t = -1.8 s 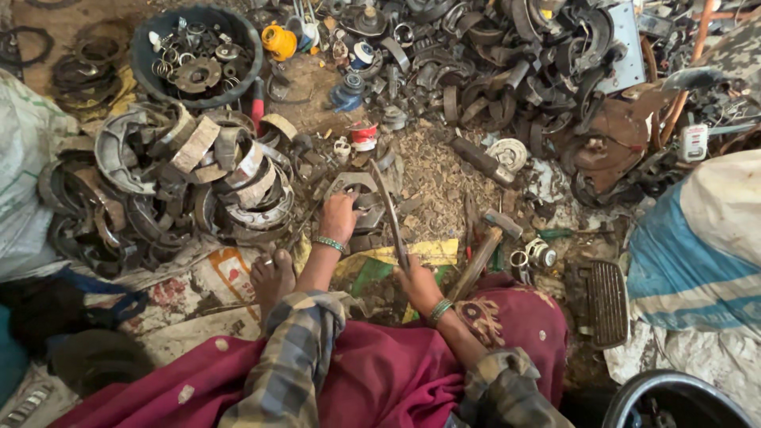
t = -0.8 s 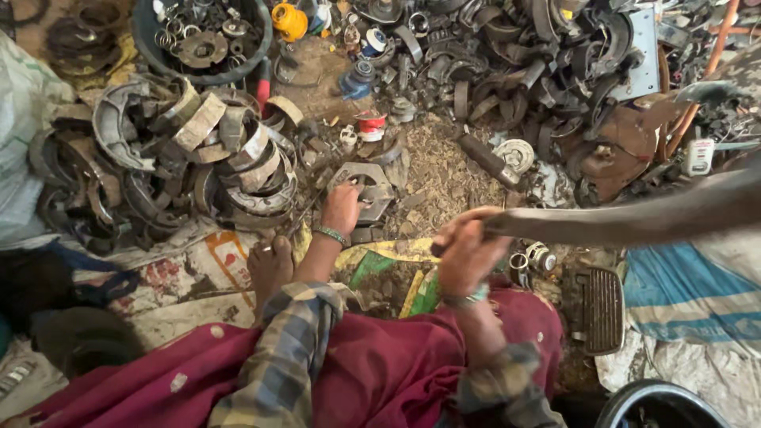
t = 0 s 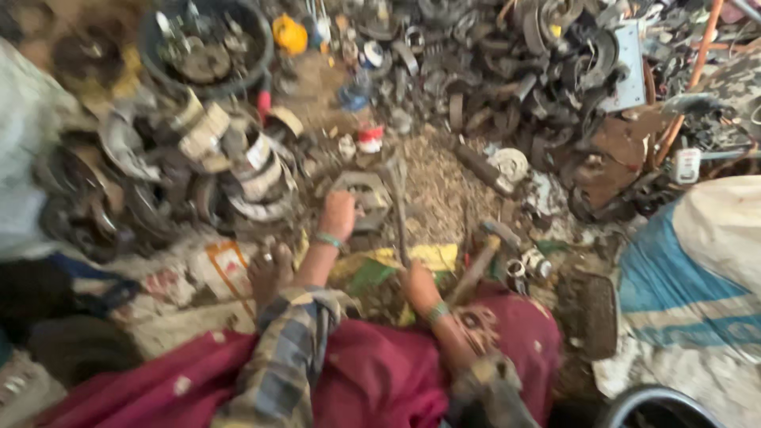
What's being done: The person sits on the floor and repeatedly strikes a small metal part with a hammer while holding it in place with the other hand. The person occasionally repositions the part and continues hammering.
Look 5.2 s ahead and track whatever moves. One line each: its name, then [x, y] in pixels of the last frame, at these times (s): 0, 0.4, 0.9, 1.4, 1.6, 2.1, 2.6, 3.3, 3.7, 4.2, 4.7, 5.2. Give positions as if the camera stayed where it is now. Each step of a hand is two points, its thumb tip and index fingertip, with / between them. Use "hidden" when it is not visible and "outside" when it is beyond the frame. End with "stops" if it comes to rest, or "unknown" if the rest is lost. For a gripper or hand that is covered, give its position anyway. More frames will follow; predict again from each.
long curved machete: [400, 212] [623, 183] [578, 153] [409, 197] [612, 183] [430, 169] [403, 205] [406, 186] [513, 177] [621, 180] [504, 124] [447, 183]
left hand: [361, 213]/[349, 209] [363, 212]/[353, 210] [360, 214]/[354, 212] [350, 206]/[348, 208] [356, 211]/[351, 210] [350, 206]/[347, 211] [351, 209]/[347, 207] [348, 205]/[347, 204] [353, 210]/[351, 207] [349, 203]/[348, 203] [347, 209]/[348, 209] [350, 198]/[350, 198]
right hand: [396, 259]/[407, 256] [459, 229]/[459, 221] [473, 209]/[474, 205] [400, 247]/[411, 249] [484, 212]/[483, 209] [414, 238]/[426, 236] [396, 255]/[408, 253] [408, 250]/[418, 248] [416, 226]/[425, 219] [474, 206]/[476, 204] [441, 217]/[446, 215] [424, 236]/[425, 235]

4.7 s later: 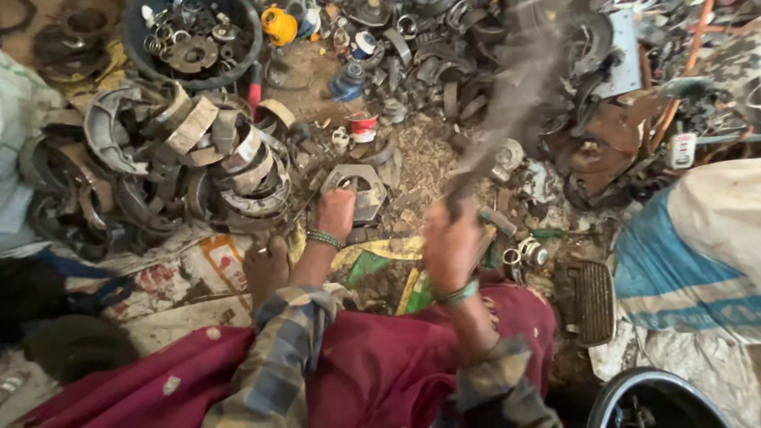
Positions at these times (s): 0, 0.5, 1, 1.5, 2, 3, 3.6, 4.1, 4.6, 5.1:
long curved machete: [505, 119] [446, 179] [400, 197] [616, 212] [571, 130] [383, 203] [409, 196] [627, 203] [439, 143] [389, 210]
right hand: [441, 214]/[445, 212] [423, 233]/[424, 232] [398, 242]/[404, 238] [468, 201]/[463, 202] [452, 196]/[454, 193] [390, 247]/[402, 235] [401, 247]/[415, 236] [469, 195]/[469, 195] [412, 224]/[425, 221] [393, 261]/[405, 256]

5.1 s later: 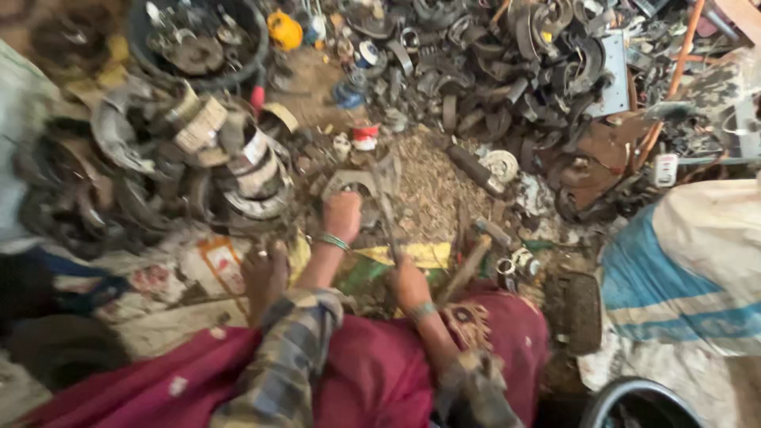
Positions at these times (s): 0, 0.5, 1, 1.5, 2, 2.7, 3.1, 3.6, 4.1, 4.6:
long curved machete: [386, 212] [601, 213] [557, 133] [423, 180] [390, 209] [393, 209] [606, 164] [443, 155] [398, 200] [474, 164]
right hand: [390, 263]/[402, 258] [472, 221]/[472, 215] [462, 214]/[468, 208] [413, 247]/[425, 247] [405, 255]/[414, 249] [402, 262]/[410, 257] [483, 204]/[485, 199] [425, 233]/[435, 230] [401, 253]/[409, 244] [418, 222]/[426, 223]

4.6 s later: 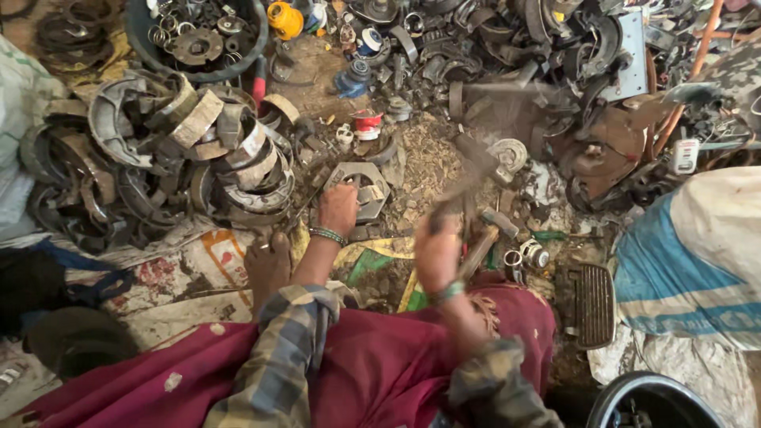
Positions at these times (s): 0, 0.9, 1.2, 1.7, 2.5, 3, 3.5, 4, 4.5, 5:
long curved machete: [482, 160] [396, 191] [563, 188] [426, 198] [413, 215] [414, 212] [415, 213] [452, 187] [580, 182] [456, 159]
small curved metal part with pale lining: [367, 194] [367, 194] [370, 194] [370, 196] [380, 184] [359, 180] [369, 183] [378, 194] [377, 187] [375, 188]
left hand: [356, 203]/[351, 203] [347, 194]/[347, 196] [351, 197]/[352, 197] [354, 197]/[349, 200] [386, 183]/[376, 185] [357, 181]/[353, 171] [365, 186]/[367, 184] [378, 197]/[372, 189] [375, 188]/[368, 186] [376, 188]/[362, 184]
right hand: [422, 219]/[431, 221] [405, 252]/[415, 245] [435, 226]/[446, 221] [416, 249]/[423, 249] [401, 249]/[407, 252] [399, 251]/[405, 251] [403, 251]/[407, 251] [418, 251]/[432, 237] [459, 250]/[474, 237] [428, 253]/[439, 238]

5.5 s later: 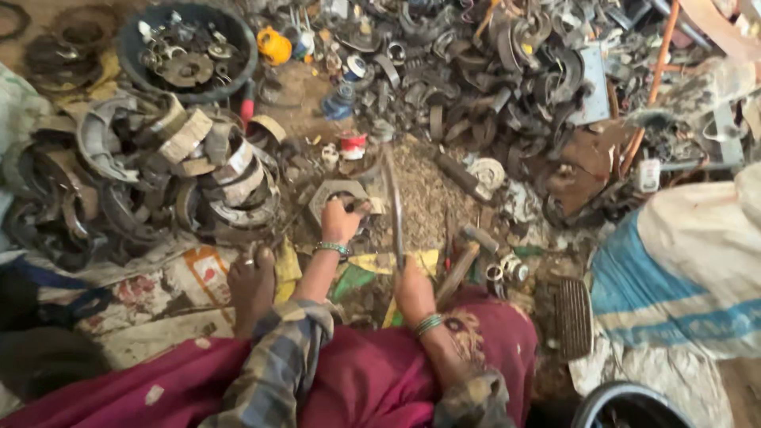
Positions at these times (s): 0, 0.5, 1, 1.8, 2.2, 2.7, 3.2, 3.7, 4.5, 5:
long curved machete: [396, 212] [387, 217] [532, 202] [391, 217] [603, 252] [602, 209] [449, 162] [405, 215] [470, 158] [392, 207]
left hand: [370, 204]/[355, 197] [368, 204]/[354, 199] [370, 205]/[358, 206] [371, 203]/[356, 197] [371, 202]/[359, 200] [371, 205]/[357, 204] [372, 206]/[361, 208] [372, 203]/[357, 196] [361, 209]/[343, 212] [365, 203]/[346, 203]
right hand: [394, 267]/[402, 256] [398, 265]/[403, 259] [423, 248]/[431, 246] [393, 267]/[403, 259] [448, 236]/[455, 234] [465, 239]/[470, 238] [425, 243]/[436, 235] [397, 265]/[410, 261] [432, 248]/[446, 239] [390, 269]/[403, 254]

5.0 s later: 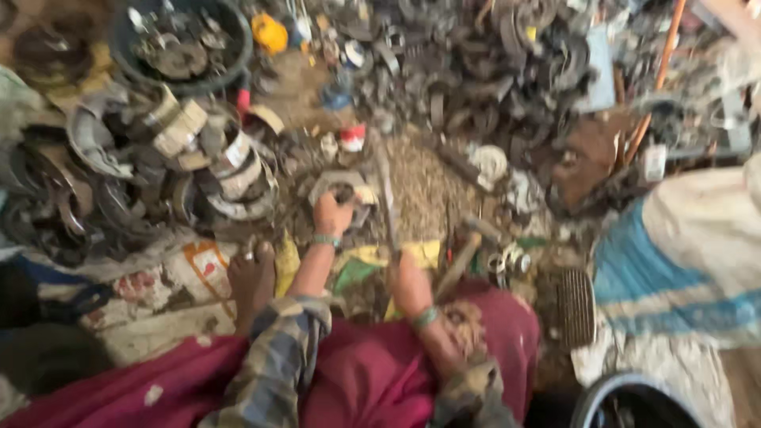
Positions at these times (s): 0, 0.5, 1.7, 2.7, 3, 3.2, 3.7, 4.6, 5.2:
long curved machete: [388, 200] [379, 209] [431, 185] [481, 143] [420, 190] [400, 199] [382, 209] [494, 136] [430, 153]
right hand: [387, 262]/[400, 247] [390, 262]/[396, 254] [396, 247]/[408, 245] [423, 232]/[430, 229] [391, 252]/[400, 251] [396, 261]/[405, 257] [389, 260]/[397, 248] [436, 226]/[444, 226] [412, 236]/[427, 228]

